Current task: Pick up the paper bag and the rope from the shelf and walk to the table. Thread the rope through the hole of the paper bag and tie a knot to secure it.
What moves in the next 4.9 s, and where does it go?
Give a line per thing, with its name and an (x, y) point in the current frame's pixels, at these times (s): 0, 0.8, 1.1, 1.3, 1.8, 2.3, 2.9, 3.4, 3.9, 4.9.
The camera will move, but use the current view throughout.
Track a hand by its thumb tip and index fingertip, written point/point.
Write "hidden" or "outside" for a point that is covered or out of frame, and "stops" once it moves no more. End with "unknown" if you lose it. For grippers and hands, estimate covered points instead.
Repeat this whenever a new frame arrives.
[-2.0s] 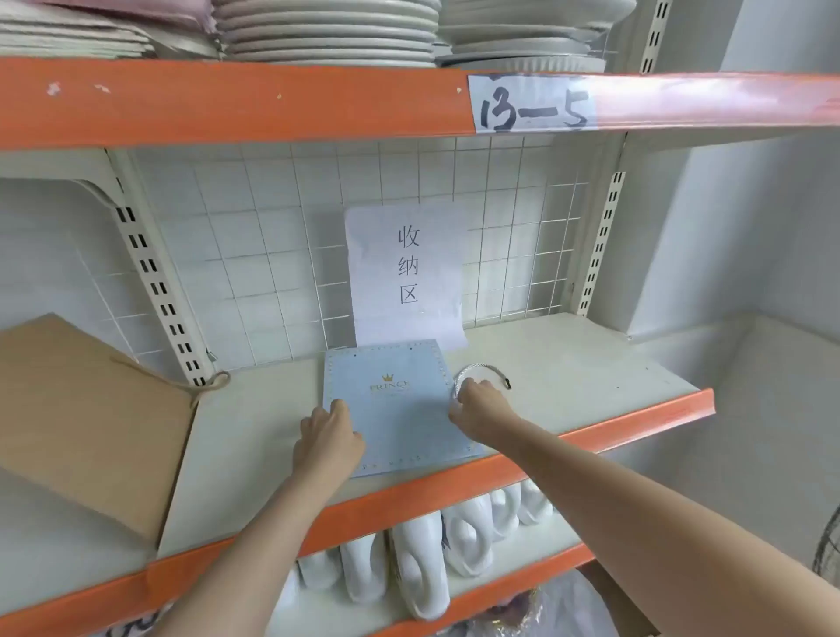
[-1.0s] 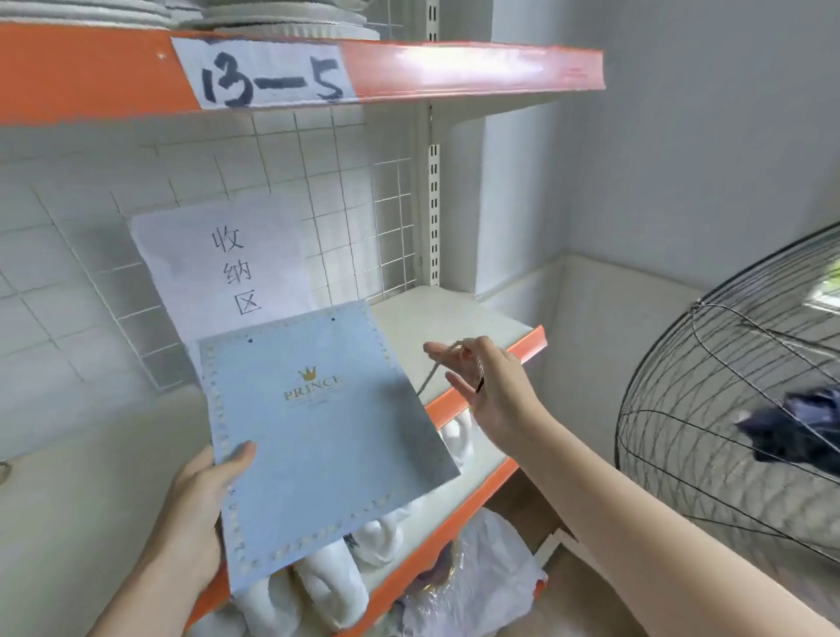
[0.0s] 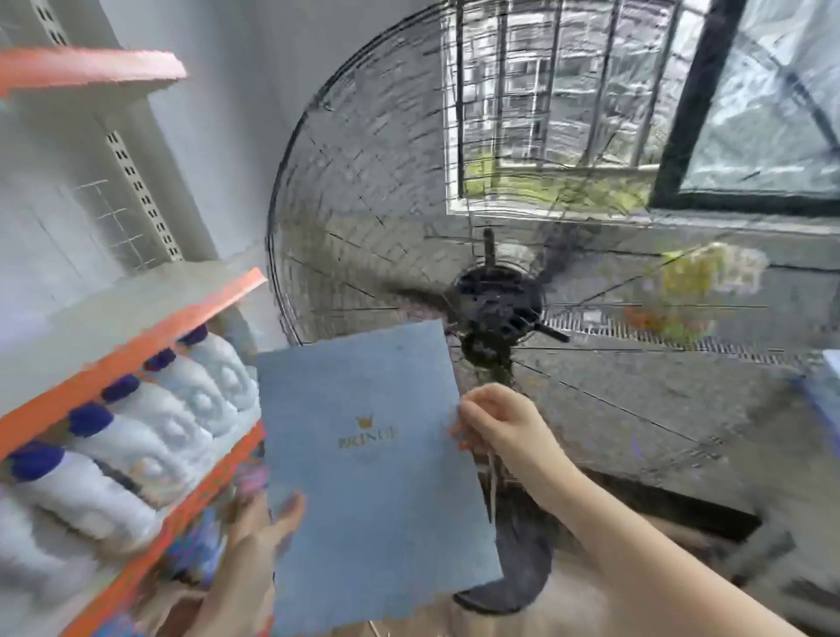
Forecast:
light blue paper bag: (374, 475) (793, 520) outside outside outside outside outside outside outside outside
silver twisted rope: (491, 479) outside outside outside outside outside outside outside outside hidden
left hand: (314, 499)/(313, 468) (764, 521)/(707, 481) (829, 471)/outside outside outside outside outside outside outside outside
right hand: (461, 403)/(456, 411) outside outside outside outside outside outside outside outside outside

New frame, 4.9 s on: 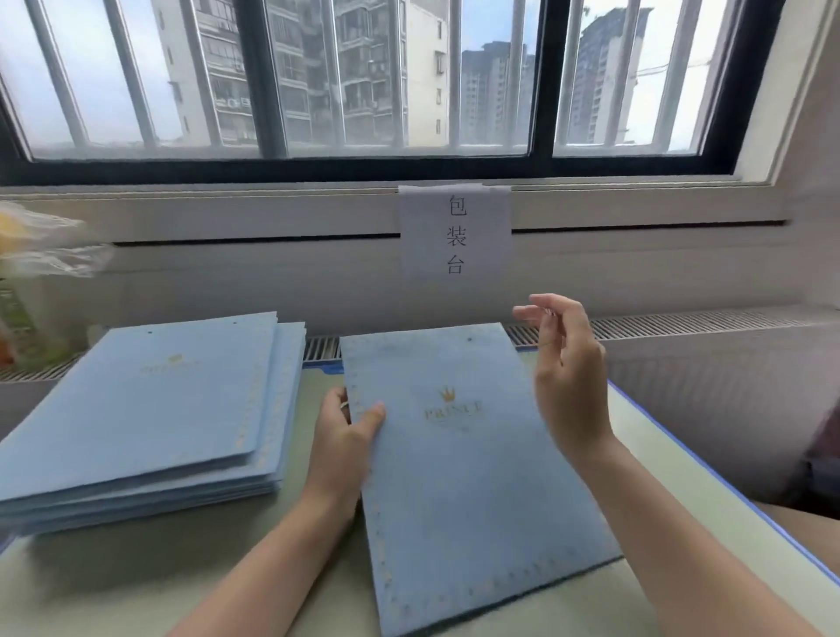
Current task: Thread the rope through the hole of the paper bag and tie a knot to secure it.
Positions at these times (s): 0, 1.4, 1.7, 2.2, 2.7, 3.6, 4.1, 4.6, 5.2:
light blue paper bag: (466, 466) (496, 509) (493, 505) (506, 520) (503, 526) (500, 534) (494, 527) (510, 526) (511, 528)
silver twisted rope: hidden (422, 369) (434, 407) (534, 432) (548, 436) (550, 449) (552, 444) (567, 471) (569, 477)
left hand: (381, 403)/(374, 392) (393, 378)/(410, 399) (397, 410)/(399, 398) (389, 431)/(400, 395) (381, 418)/(398, 412) (372, 390)/(390, 405) (348, 367)/(383, 414) (390, 403)/(383, 429) (383, 391)/(389, 421)
right hand: (550, 312)/(531, 301) (447, 356)/(439, 359) (445, 393)/(436, 389) (413, 417)/(417, 419) (413, 406)/(405, 408) (403, 418)/(399, 419) (403, 412)/(401, 417) (411, 424)/(406, 432) (398, 413)/(399, 411)

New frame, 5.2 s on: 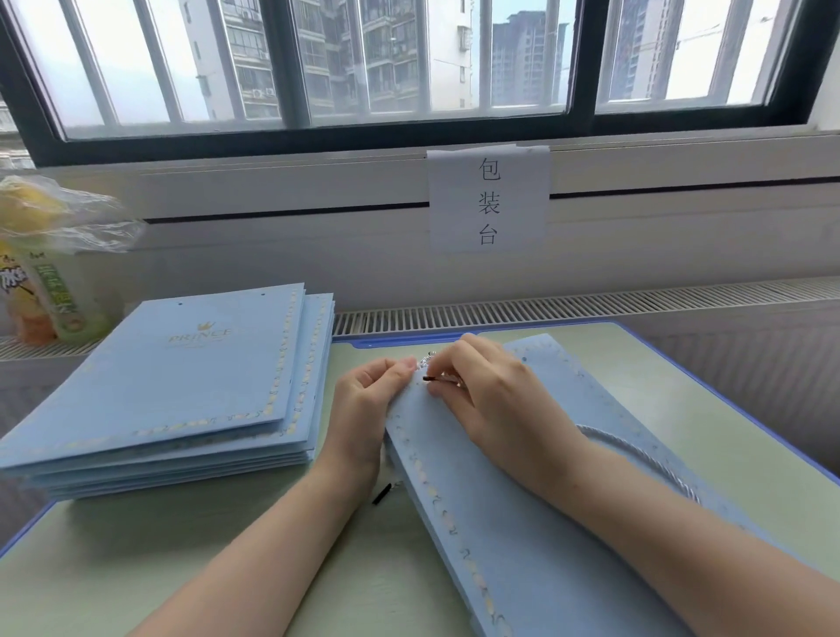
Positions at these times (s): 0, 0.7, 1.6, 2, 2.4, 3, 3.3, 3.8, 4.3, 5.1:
light blue paper bag: (564, 506) (556, 518) (562, 523) (560, 522) (562, 516) (563, 518) (563, 518) (547, 508) (548, 516) (542, 530)
silver twisted rope: (633, 450) (440, 396) hidden hidden (454, 395) (471, 386) (468, 357) (475, 350) (497, 400) (457, 455)
left hand: (418, 359)/(425, 389) (424, 363)/(399, 403) (410, 352)/(410, 415) (421, 357)/(422, 409) (435, 372)/(412, 412) (479, 387)/(483, 353) (466, 387)/(480, 408) (416, 365)/(423, 369) (430, 383)/(429, 364) (437, 406)/(433, 407)
right hand: (434, 380)/(436, 379) (482, 384)/(453, 393) (441, 392)/(448, 391) (438, 393)/(442, 389) (457, 383)/(454, 381) (490, 323)/(470, 332) (474, 347)/(459, 341) (508, 315)/(517, 350) (510, 312)/(479, 332) (461, 380)/(439, 382)

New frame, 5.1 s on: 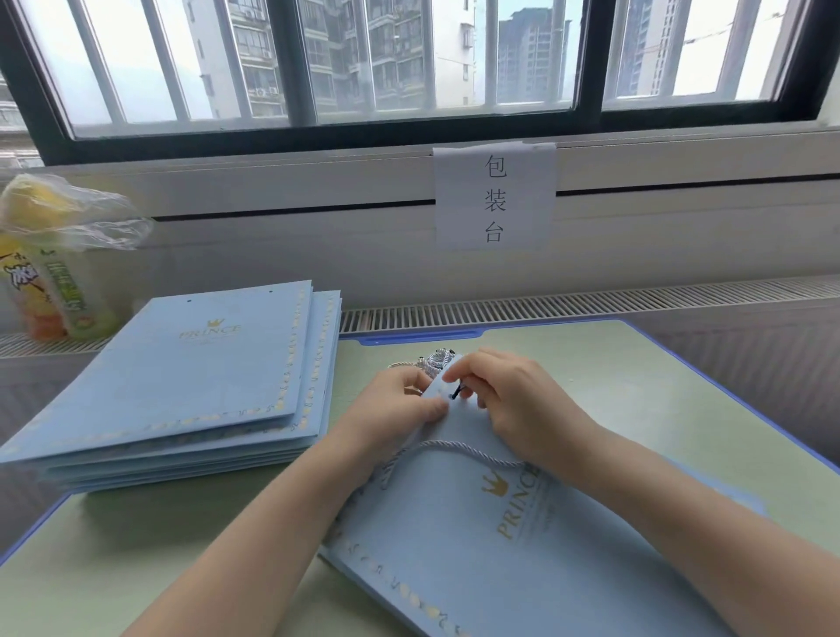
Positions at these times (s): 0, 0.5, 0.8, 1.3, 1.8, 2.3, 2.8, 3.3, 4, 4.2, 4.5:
light blue paper bag: (551, 525) (550, 526) (553, 525) (556, 525) (558, 528) (570, 507) (600, 470) (510, 359) (534, 221) (589, 206) (518, 300)
silver twisted rope: (466, 450) (465, 443) (454, 435) (464, 429) (476, 440) (511, 370) (552, 359) (489, 339) hidden hidden hidden
left hand: (445, 402)/(441, 404) (421, 405)/(451, 401) (426, 409)/(459, 394) (445, 417)/(468, 410) (422, 395)/(442, 385) (433, 355)/(455, 378) (430, 369)/(427, 374) (377, 325)/(373, 326) (426, 356)/(430, 334) (413, 363)/(420, 349) (353, 319)/(376, 317)
right hand: (469, 376)/(447, 379) (461, 384)/(461, 384) (471, 394)/(465, 398) (460, 375)/(450, 380) (454, 380)/(438, 380) (561, 298)/(539, 294) (603, 283)/(583, 274) (536, 294)/(522, 302) (584, 260)/(598, 257) (633, 222)/(660, 218) (593, 262)/(584, 263)

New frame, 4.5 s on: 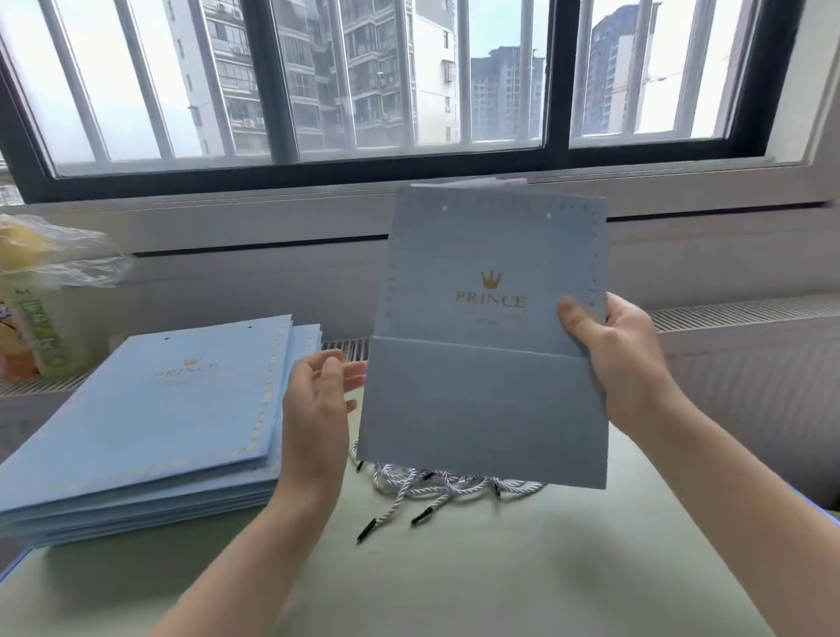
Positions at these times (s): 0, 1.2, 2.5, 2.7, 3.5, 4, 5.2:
light blue paper bag: (488, 335) (476, 475) (534, 539) (532, 539) (525, 547) (526, 545) (550, 556)
silver twisted rope: hidden (558, 366) (561, 438) (557, 439) (554, 449) (546, 430) (446, 390)
left hand: (328, 357)/(351, 355) (387, 413)/(406, 406) (395, 420)/(404, 401) (395, 409)/(404, 413) (384, 387)/(367, 433) (383, 388)/(363, 438) (421, 386)/(436, 411)
right hand: (557, 298)/(549, 299) (572, 303)/(570, 310) (427, 419)/(426, 419) (420, 418)/(419, 422) (404, 432)/(406, 430) (404, 426)/(406, 423) (455, 371)/(437, 376)

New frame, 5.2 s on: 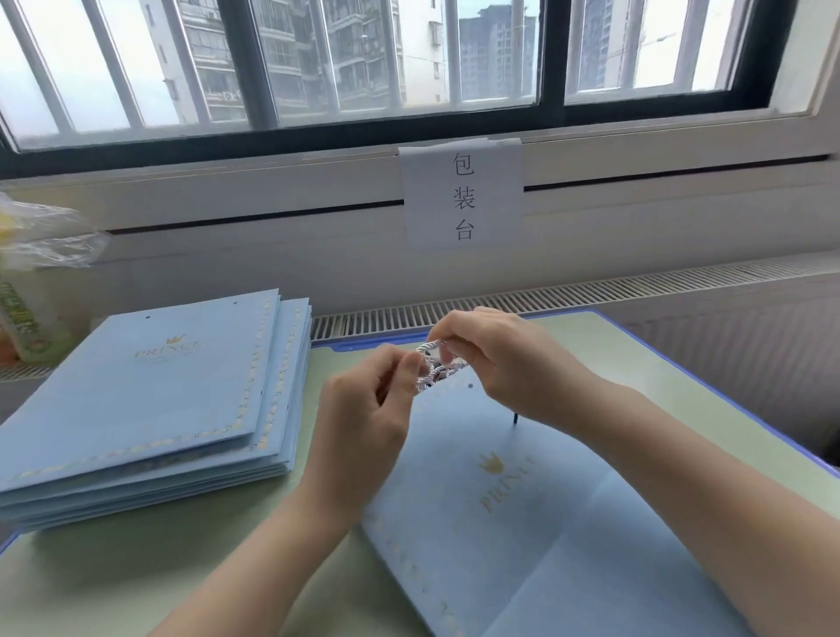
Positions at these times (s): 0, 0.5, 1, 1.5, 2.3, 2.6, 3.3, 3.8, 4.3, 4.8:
light blue paper bag: (551, 519) (535, 524) (534, 531) (519, 538) (512, 546) (513, 544) (512, 545) (516, 548) (524, 555) (523, 549)
silver twisted rope: (440, 357) (479, 371) (477, 438) (449, 467) (441, 472) (437, 478) (442, 485) (446, 488) (456, 519) (450, 510)
left hand: (414, 353)/(430, 378) (432, 400)/(401, 427) (416, 401)/(412, 393) (418, 397)/(416, 412) (424, 403)/(413, 419) (418, 407)/(416, 413) (407, 413)/(406, 400) (397, 425)/(426, 415) (420, 424)/(424, 438) (394, 388)/(399, 417)
right hand: (449, 337)/(431, 344) (496, 297)/(478, 328) (444, 332)/(429, 358) (429, 396)/(429, 402) (419, 387)/(406, 393) (405, 391)/(407, 391) (411, 391)/(405, 397) (409, 396)/(404, 397) (399, 406)/(406, 403) (414, 425)/(426, 412)

